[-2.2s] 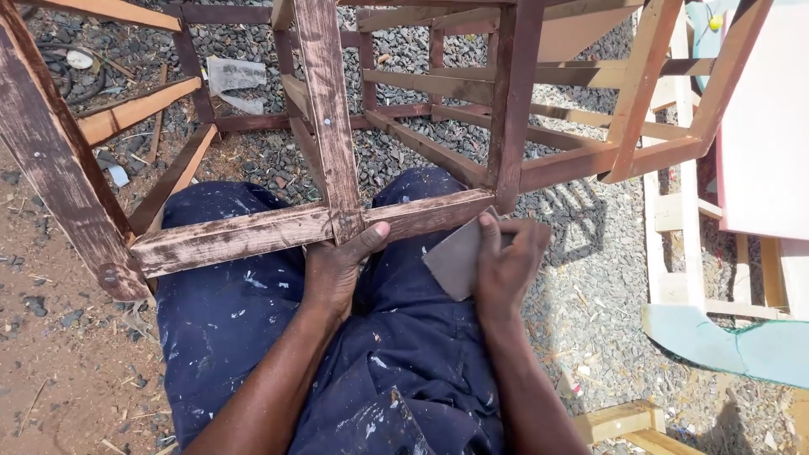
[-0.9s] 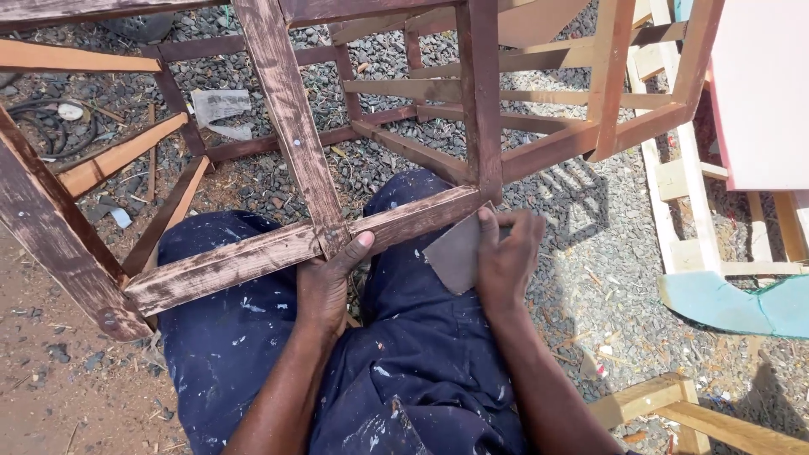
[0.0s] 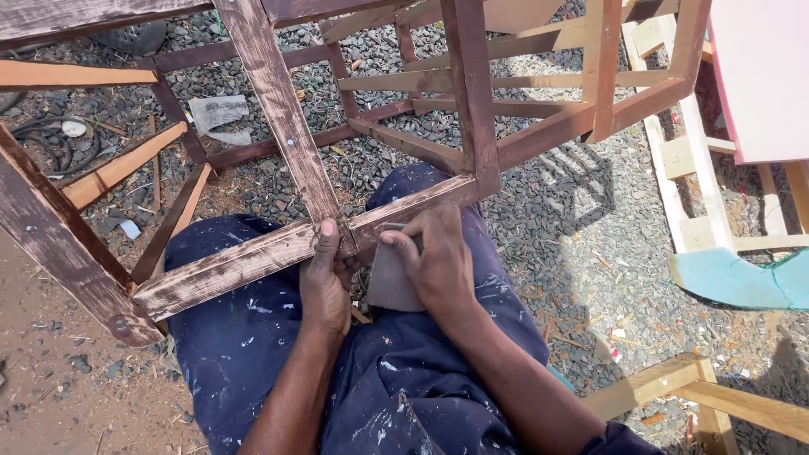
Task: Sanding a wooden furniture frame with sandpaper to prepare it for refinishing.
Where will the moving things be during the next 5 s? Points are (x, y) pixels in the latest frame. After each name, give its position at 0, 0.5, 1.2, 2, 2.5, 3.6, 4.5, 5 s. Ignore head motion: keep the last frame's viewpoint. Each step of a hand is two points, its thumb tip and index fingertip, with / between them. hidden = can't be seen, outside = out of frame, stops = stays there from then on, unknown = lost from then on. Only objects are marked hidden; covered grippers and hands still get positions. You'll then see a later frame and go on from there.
folded grey sandpaper with teal backing: (394, 272) (411, 257) (442, 228) (379, 221) (389, 218) (430, 198) (408, 213) (404, 213)
left hand: (329, 227)/(356, 227) (333, 220)/(361, 232) (380, 247)/(386, 247) (398, 249)/(405, 245) (394, 256)/(415, 253) (403, 250)/(411, 253) stops
right hand: (380, 238)/(407, 239) (405, 220)/(429, 217) (415, 225)/(440, 188) (393, 259)/(358, 228) (399, 255)/(370, 219) (424, 219)/(426, 201) (402, 244)/(391, 221) (406, 250)/(391, 223)

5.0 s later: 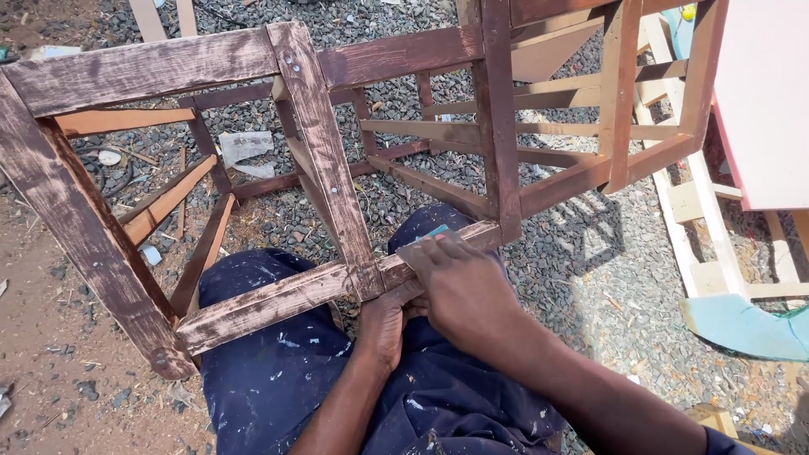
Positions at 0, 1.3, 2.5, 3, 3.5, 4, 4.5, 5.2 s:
folded grey sandpaper with teal backing: (429, 246) (405, 266) (414, 257) (413, 262) (477, 235) (506, 231) (435, 243) (479, 240)
left hand: (420, 279)/(432, 283) (342, 264)/(375, 258) (346, 267)/(369, 293) (354, 270)/(374, 272) (353, 262)/(378, 271) (339, 265)/(371, 264) (337, 269)/(366, 277) (333, 271)/(365, 283)
right hand: (430, 282)/(415, 255) (425, 316)/(407, 256) (421, 305)/(418, 247) (427, 301)/(414, 252) (470, 284)/(479, 230) (469, 276)/(509, 218) (419, 299)/(435, 236) (452, 285)/(484, 223)

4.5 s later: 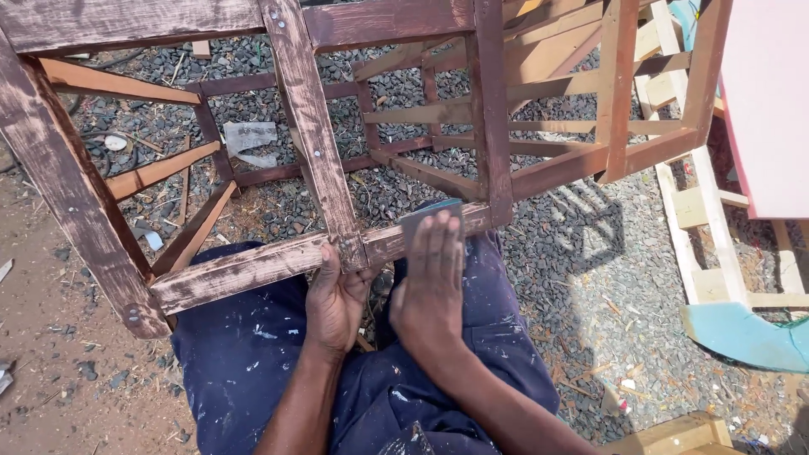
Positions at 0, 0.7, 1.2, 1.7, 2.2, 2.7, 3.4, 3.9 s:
folded grey sandpaper with teal backing: (427, 227) (471, 226) (494, 222) (492, 243) (402, 271) (384, 266) (386, 271) (436, 269)
left hand: (323, 243)/(352, 253) (320, 246)/(351, 260) (356, 253)/(365, 275) (396, 260)/(396, 251) (344, 250)/(359, 251) (345, 257)/(358, 270) (351, 256)/(357, 277) (356, 262)/(362, 258)
right hand: (409, 284)/(426, 220) (443, 271)/(477, 208) (457, 256)/(500, 198) (481, 225)/(511, 211) (370, 258)/(408, 231) (359, 248)/(391, 227) (362, 252)/(394, 241) (414, 249)/(450, 238)

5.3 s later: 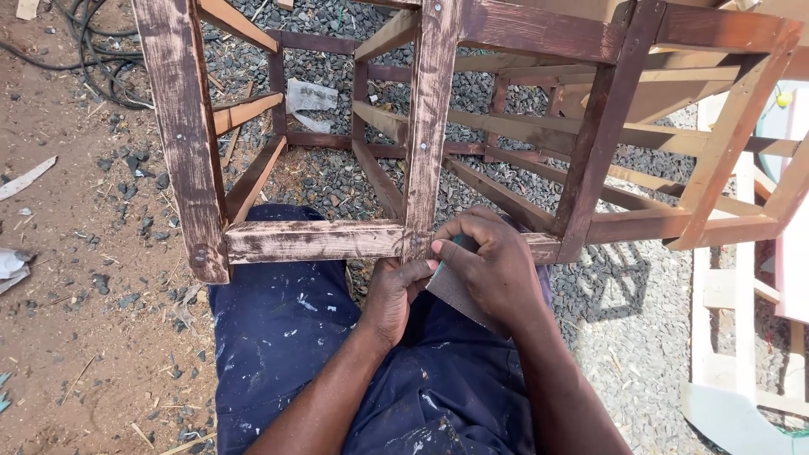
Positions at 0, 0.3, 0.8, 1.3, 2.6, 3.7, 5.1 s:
folded grey sandpaper with teal backing: (456, 284) (469, 280) (507, 283) (485, 276) (483, 270) hidden (562, 271)
left hand: (435, 272)/(433, 250) (434, 267)/(433, 246) (439, 268)/(429, 242) (423, 248)/(431, 247) (394, 234)/(410, 224) (393, 233)/(411, 225) (444, 262)/(429, 243)
right hand: (438, 245)/(433, 243) (464, 226)/(453, 222) (503, 223)/(510, 203) (482, 241)/(499, 228) (448, 274)/(461, 260) (419, 220)/(441, 221) (553, 243)/(594, 242)

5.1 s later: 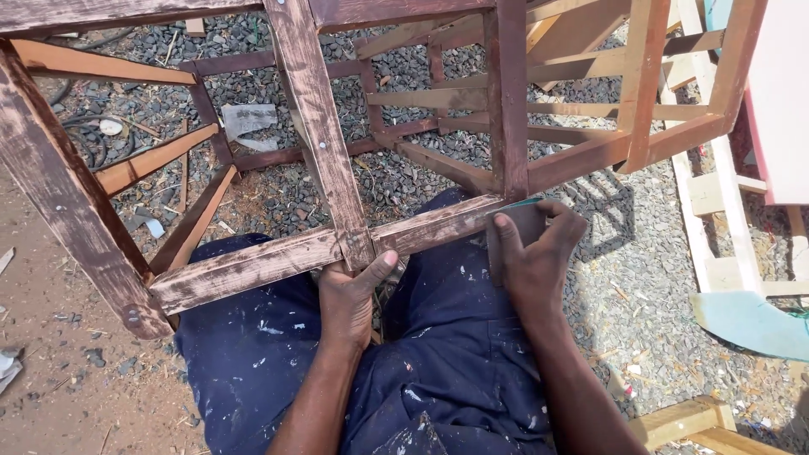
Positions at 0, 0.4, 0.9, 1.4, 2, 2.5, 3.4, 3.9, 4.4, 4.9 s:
folded grey sandpaper with teal backing: (516, 238) (457, 247) (475, 238) (426, 255) (409, 253) (408, 260) (507, 257) (506, 250) (538, 249) (552, 235)
left hand: (392, 259)/(376, 242) (342, 241)/(364, 235) (357, 242)/(359, 269) (396, 262)/(354, 229) (400, 264)/(366, 234) (406, 261)/(360, 229) (382, 274)/(370, 329) (459, 248)/(460, 211) (512, 210)/(469, 218) (483, 230)/(458, 217)
right hand: (498, 211)/(541, 200) (414, 250)/(473, 211) (434, 240)/(492, 203) (386, 233)/(411, 204) (379, 225)/(389, 219) (383, 223)/(385, 218) (471, 244)/(531, 208) (470, 265)/(542, 209) (502, 254)/(569, 207) (532, 245)/(567, 211)

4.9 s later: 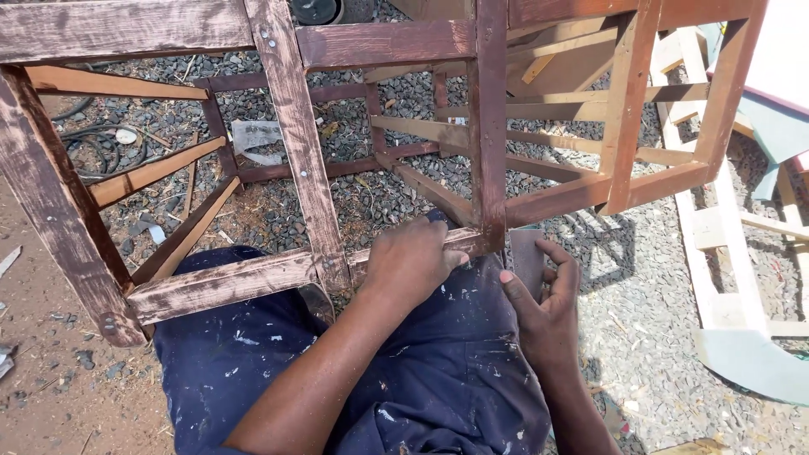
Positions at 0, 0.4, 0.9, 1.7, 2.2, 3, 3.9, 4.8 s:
folded grey sandpaper with teal backing: (525, 265) (513, 268) (478, 263) (435, 261) (442, 251) (450, 216) (440, 263) (430, 274)
left hand: (459, 256)/(438, 241) (441, 261)/(397, 256) (415, 254)/(427, 234) (433, 220)/(421, 201) (454, 277)/(439, 212) (457, 219)/(448, 213) (479, 229)/(458, 251) (478, 244)/(449, 258)
right hand: (503, 274)/(542, 242) (516, 281)/(518, 251) (454, 287)/(481, 240) (461, 291)/(430, 244) (440, 266)/(421, 252) (504, 156)/(503, 144) (503, 151)/(507, 139) (504, 156)/(509, 145)

